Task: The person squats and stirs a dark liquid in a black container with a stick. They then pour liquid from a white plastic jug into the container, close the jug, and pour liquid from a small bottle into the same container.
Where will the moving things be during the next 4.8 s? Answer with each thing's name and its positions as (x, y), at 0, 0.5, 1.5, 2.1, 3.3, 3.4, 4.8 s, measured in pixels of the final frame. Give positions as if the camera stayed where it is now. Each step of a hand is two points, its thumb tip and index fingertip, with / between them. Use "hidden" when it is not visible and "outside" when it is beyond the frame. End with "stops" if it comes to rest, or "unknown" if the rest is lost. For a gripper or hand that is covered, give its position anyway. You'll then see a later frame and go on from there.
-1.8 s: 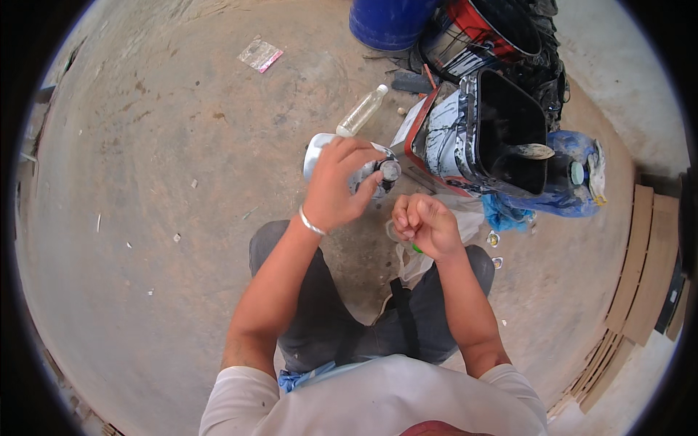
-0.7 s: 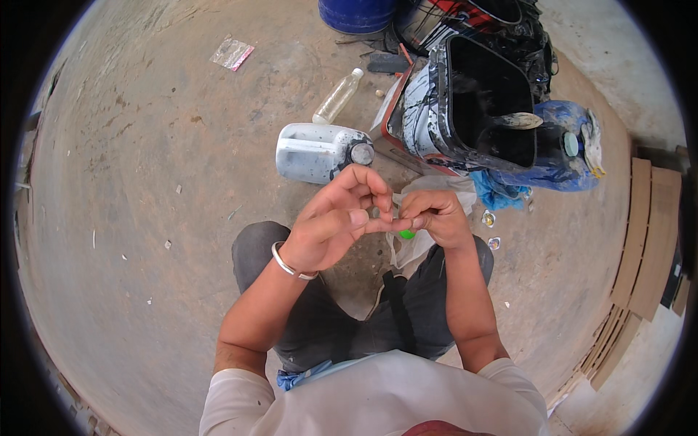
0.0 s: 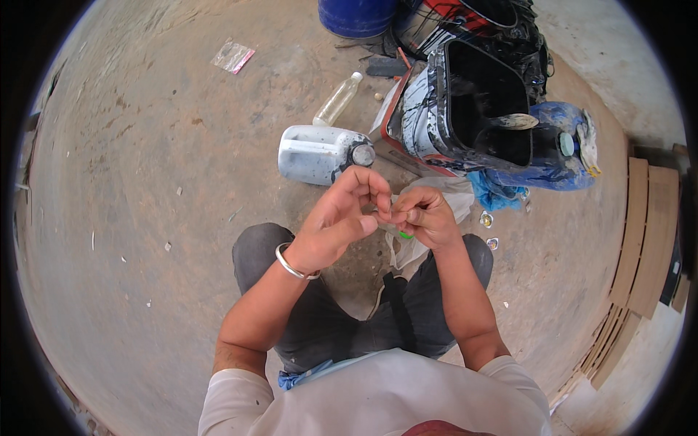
white plastic jug with black stains: (323, 155) (323, 155) (323, 155) (325, 155) (330, 157) (330, 156) (320, 171)
gray jug cap: (363, 155) (363, 155) (363, 155) (358, 152) (417, 193) (422, 193) (460, 176)
left hand: (372, 225)/(384, 187) (366, 214)/(376, 181) (337, 174)/(342, 167) (309, 158)/(310, 138) (319, 159)/(318, 140) (321, 160)/(320, 142) (316, 176)/(301, 168)
right hand: (413, 214)/(404, 211) (395, 207)/(388, 204) (393, 202)/(387, 195) (355, 163)/(372, 151) (408, 203)/(416, 178) (410, 203)/(419, 179) (442, 177)/(456, 165)

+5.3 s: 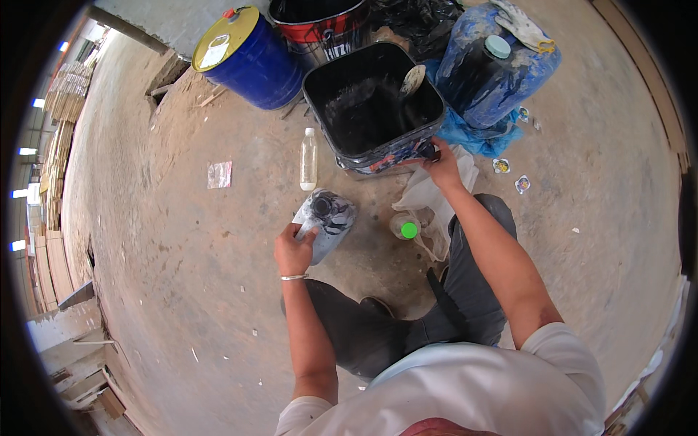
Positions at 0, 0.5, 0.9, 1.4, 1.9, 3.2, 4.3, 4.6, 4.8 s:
white plastic jug with black stains: (324, 225) (324, 223) (324, 225) (321, 224) (318, 223) (320, 252) (451, 200) (476, 183) (489, 174)
left hand: (313, 231)/(302, 233) (318, 232)/(306, 231) (313, 231)/(303, 233) (301, 229)/(291, 229) (291, 222)/(281, 224) (288, 267)/(274, 258) (390, 187)/(395, 146) (414, 165)/(419, 125) (428, 153)/(437, 127)
right hand: (422, 162)/(429, 140) (423, 180)/(427, 168) (416, 186)/(417, 176) (420, 165)/(436, 142) (419, 168)/(432, 150) (343, 251)/(338, 258) (506, 206)/(480, 195) (535, 188)/(509, 180) (555, 182)/(525, 172)

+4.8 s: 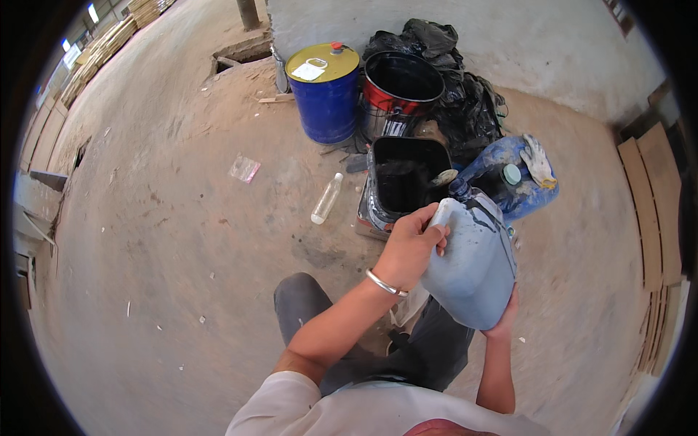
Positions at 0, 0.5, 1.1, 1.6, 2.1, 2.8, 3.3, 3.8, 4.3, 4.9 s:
white plastic jug with black stains: (471, 259) (481, 257) (483, 260) (482, 260) (482, 259) (486, 263) (486, 264) (486, 265) (486, 267) (497, 270)
left hand: (445, 227)/(456, 214) (456, 224)/(464, 214) (453, 223)/(454, 211) (451, 226)/(453, 210) (454, 237)/(452, 210) (457, 243)/(453, 211) stops
right hand: (516, 283)/(495, 271) (532, 282)/(510, 272) (534, 288)/(512, 278) (533, 291)/(511, 280) (530, 288)/(507, 278) (535, 292)/(510, 282) stops

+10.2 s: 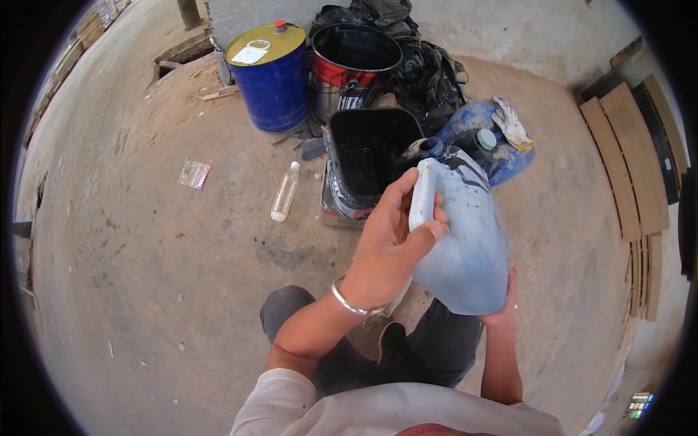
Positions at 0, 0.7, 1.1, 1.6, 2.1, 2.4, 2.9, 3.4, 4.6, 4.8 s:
white plastic jug with black stains: (460, 232) (335, 287) (291, 253) (287, 251) (283, 253) (279, 251) stops
gray jug cap: hidden (405, 210) (405, 210) (405, 210) (403, 212) (403, 221) (320, 226) hidden hidden hidden
left hand: (438, 229)/(422, 173) (338, 355)/(302, 257) (262, 260)/(259, 241) (263, 245)/(267, 246) (257, 246)/(263, 254) (253, 239)/(257, 253) (253, 235)/(253, 248) (256, 246)/(251, 241) (259, 255)/(252, 244) (264, 253)/(256, 243)
right hand: (512, 264)/(485, 253) (377, 286)/(347, 288) (340, 318)/(334, 324) (380, 289)/(387, 276) (393, 222)/(410, 205) (393, 228)/(402, 218) (310, 238)/(319, 225) (286, 230)/(271, 214) (279, 232)/(280, 228) (283, 236)/(293, 224)

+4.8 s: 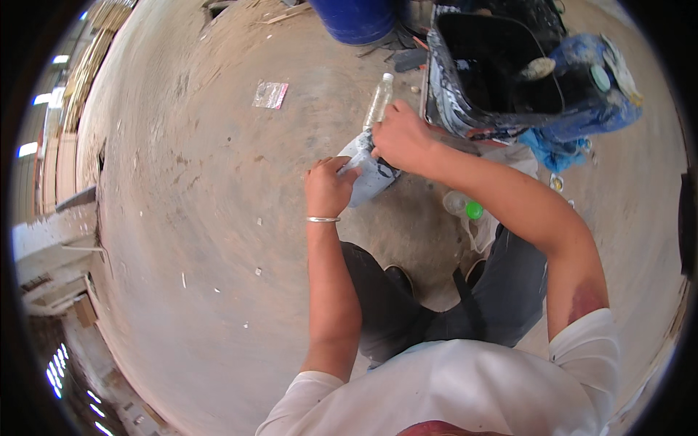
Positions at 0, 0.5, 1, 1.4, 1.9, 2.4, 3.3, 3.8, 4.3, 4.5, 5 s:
gray jug cap: hidden (378, 142) (377, 144) (380, 141) (383, 140) (385, 139) (390, 137) (387, 139) (394, 137) stops
left hand: (356, 172)/(347, 161) (367, 172)/(359, 161) (369, 171)/(363, 161) (370, 172)/(365, 162) stops
right hand: (379, 153)/(391, 140) (394, 146)/(392, 133) (398, 150)/(387, 127) (398, 149)/(393, 127) (404, 147)/(392, 126) (398, 149)/(400, 130) (395, 142)/(411, 126) (399, 144)/(407, 127) (396, 134)/(420, 124) (401, 148)/(400, 127) (397, 146)/(402, 123)

